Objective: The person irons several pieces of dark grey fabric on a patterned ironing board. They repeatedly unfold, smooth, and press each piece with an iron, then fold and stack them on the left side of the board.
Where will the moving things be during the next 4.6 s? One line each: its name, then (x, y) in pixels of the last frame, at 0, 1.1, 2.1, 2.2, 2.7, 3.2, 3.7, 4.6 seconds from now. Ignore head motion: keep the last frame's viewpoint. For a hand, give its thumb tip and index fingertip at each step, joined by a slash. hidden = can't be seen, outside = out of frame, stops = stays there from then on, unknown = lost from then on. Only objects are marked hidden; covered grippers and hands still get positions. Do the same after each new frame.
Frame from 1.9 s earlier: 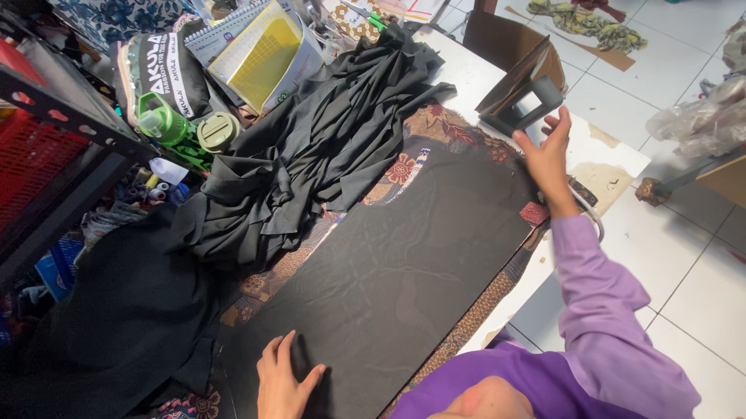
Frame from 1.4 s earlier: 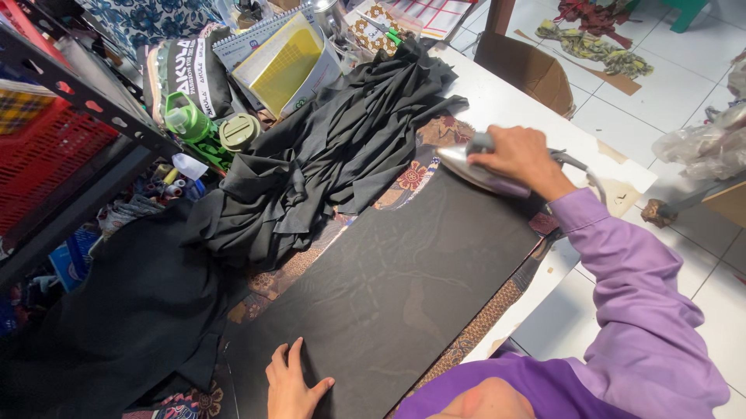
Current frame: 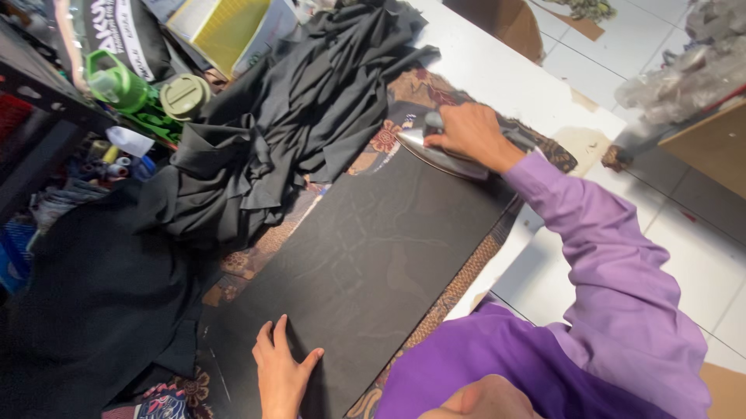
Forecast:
clothes iron: (449, 149) (484, 152) (495, 106) (517, 77) (524, 88) (526, 80) (526, 80) hidden
batik panel with dark grey backing: (356, 274) (356, 274) (356, 274) (356, 274) (368, 245) (355, 256) (372, 270) (327, 328)
left hand: (320, 354)/(282, 316) (311, 340)/(280, 311) (516, 210)/(513, 208) (519, 205)/(515, 204) (520, 194)/(509, 197) (490, 160)/(484, 159) (280, 274)/(246, 275) (403, 375)/(338, 354)
right hand: (424, 144)/(448, 125) (467, 156)/(482, 133) (510, 87)/(516, 79) (541, 63)/(544, 62) (544, 96)/(546, 93) (501, 186)/(503, 175) (465, 169)/(472, 151) (359, 305)/(344, 292)

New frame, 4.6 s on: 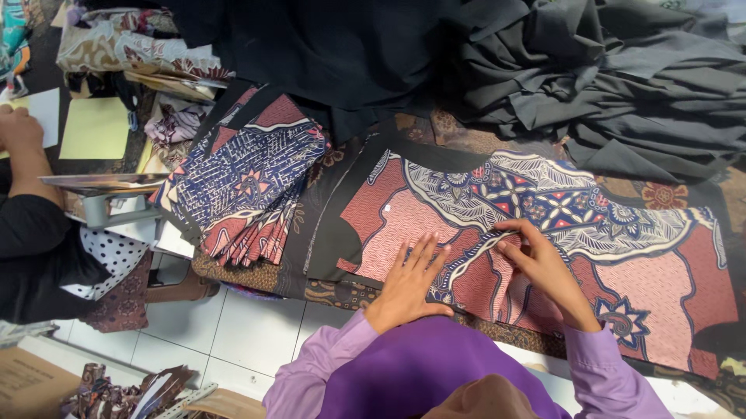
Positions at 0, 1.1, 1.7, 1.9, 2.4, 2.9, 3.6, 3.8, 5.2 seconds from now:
batik panel with dark grey backing: (437, 221) (361, 181) (213, 141) (237, 164) (408, 219) (409, 223) (379, 202) (377, 194) (221, 153)
left hand: (456, 312)/(447, 244) (286, 218)/(231, 182) (165, 222)/(129, 202) (198, 229)/(174, 210) (377, 289)/(371, 269) (377, 287)/(381, 267) (372, 268)/(359, 250) (360, 254)/(357, 246) (242, 204)/(220, 184)
right hand: (498, 246)/(497, 225) (397, 158)/(386, 145) (232, 125)/(214, 120) (268, 132)/(248, 126) (459, 232)/(440, 214) (417, 198)/(409, 187) (401, 258)/(384, 214) (417, 218)/(403, 201) (276, 150)/(261, 148)

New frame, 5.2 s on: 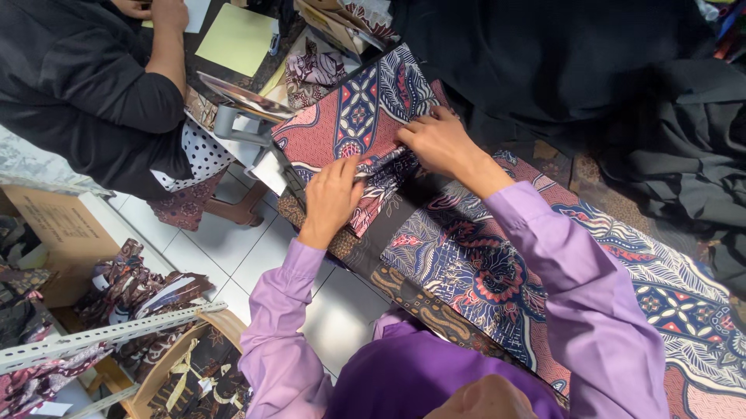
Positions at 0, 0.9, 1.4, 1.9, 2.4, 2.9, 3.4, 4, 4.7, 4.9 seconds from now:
batik panel with dark grey backing: (356, 122) (332, 79) (368, 122) (405, 147) stops
left hand: (364, 181)/(355, 154) (288, 131)/(283, 111) (351, 187)/(360, 168) (481, 235)/(503, 214) (549, 261)/(578, 232) (599, 261)/(636, 239) (521, 270)/(547, 236) (538, 217)/(562, 194) outside outside
right hand: (416, 144)/(404, 136) (372, 49)/(369, 44) (428, 142)/(419, 124) (567, 364)/(614, 417) (602, 312)/(645, 295) (582, 266)/(630, 250) (639, 362)/(711, 371) outside outside unknown

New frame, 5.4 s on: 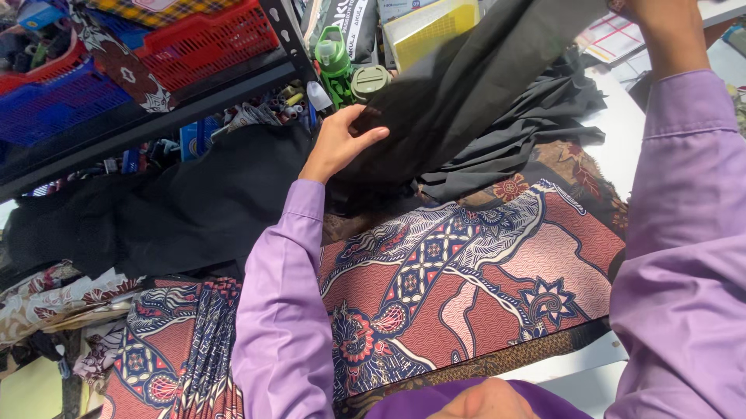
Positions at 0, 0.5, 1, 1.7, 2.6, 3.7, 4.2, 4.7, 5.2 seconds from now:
dark grey fabric piece: (460, 93) (421, 148) (410, 172) (413, 104) (409, 277) (430, 291) (414, 283) (412, 213) (431, 260)
left hand: (379, 127)/(373, 114) (416, 115)/(407, 101) (369, 139)/(369, 127) (296, 122)/(298, 109) (382, 320)/(383, 300) (419, 333)/(432, 322) (359, 315)/(366, 308) (231, 256)/(239, 243) (252, 342)/(241, 322)

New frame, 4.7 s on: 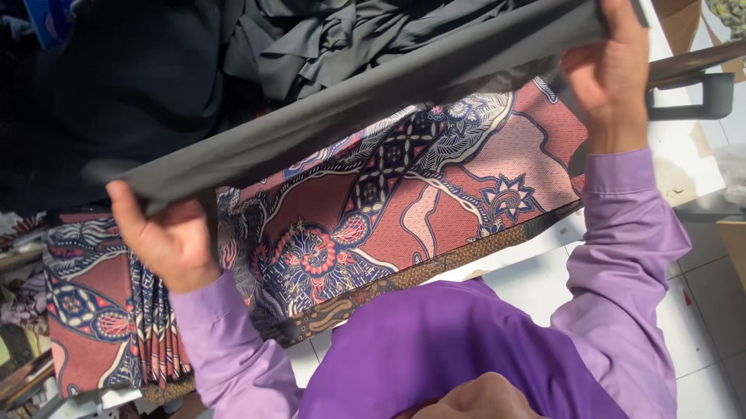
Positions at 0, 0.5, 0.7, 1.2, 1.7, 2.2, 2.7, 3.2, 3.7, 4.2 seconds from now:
dark grey fabric piece: (361, 105) (390, 162) (399, 172) (345, 199) (340, 193) (342, 202) (342, 202) (340, 201) (345, 195) (324, 113)
heap of dark grey fabric: (350, 35) (350, 35) (350, 35) (350, 35) (350, 35) (382, 29) (371, 25) (371, 4) stops
left hand: (118, 195)/(127, 175) (191, 288)/(170, 268) (212, 300)/(192, 276) (277, 265)/(267, 259) (277, 258)/(268, 254) (279, 261)/(274, 260) (276, 266)/(272, 263) (280, 262)/(277, 260) (195, 281)/(190, 277) (36, 195)/(47, 195)
right hand: outside (592, 117)/(594, 101) (577, 132)/(577, 119) (451, 178)/(461, 169) (496, 124)/(562, 93) (443, 110)/(440, 83) (418, 36)/(415, 7) (426, 231)/(434, 209) (479, 163)/(486, 165) unknown

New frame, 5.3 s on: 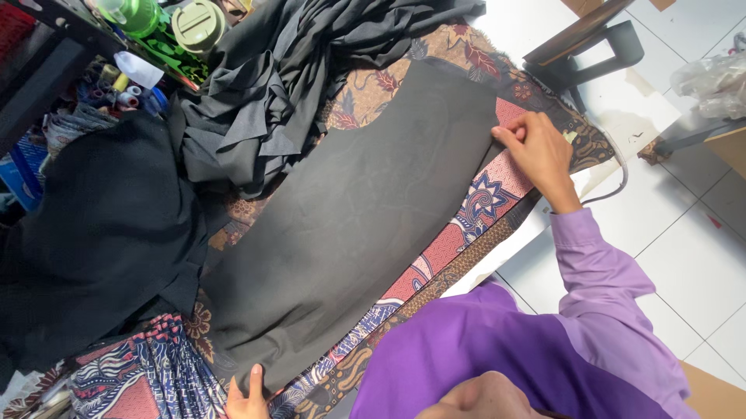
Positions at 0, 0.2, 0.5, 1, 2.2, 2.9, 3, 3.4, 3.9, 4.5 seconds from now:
dark grey fabric piece: (361, 215) (363, 220) (365, 223) (361, 233) (370, 246) (353, 244) (351, 243) (352, 247) (357, 243) (361, 242)
left hand: (257, 368)/(252, 360) (254, 364)/(250, 356) (260, 369)/(253, 358) (271, 365)/(259, 361) (323, 319)/(284, 290) (342, 362)/(304, 334) (346, 372)/(318, 346) (326, 383)/(300, 365) (353, 363)/(333, 345) (342, 351)/(318, 335)
right hand: (499, 133)/(515, 132) (486, 134)/(505, 130) (510, 139)/(529, 137) (517, 154)/(543, 139) (420, 180)/(415, 154) (379, 305)/(357, 287) (379, 318)/(359, 304) (384, 317)/(369, 306) (386, 326)/(368, 303) (394, 295)/(380, 276)

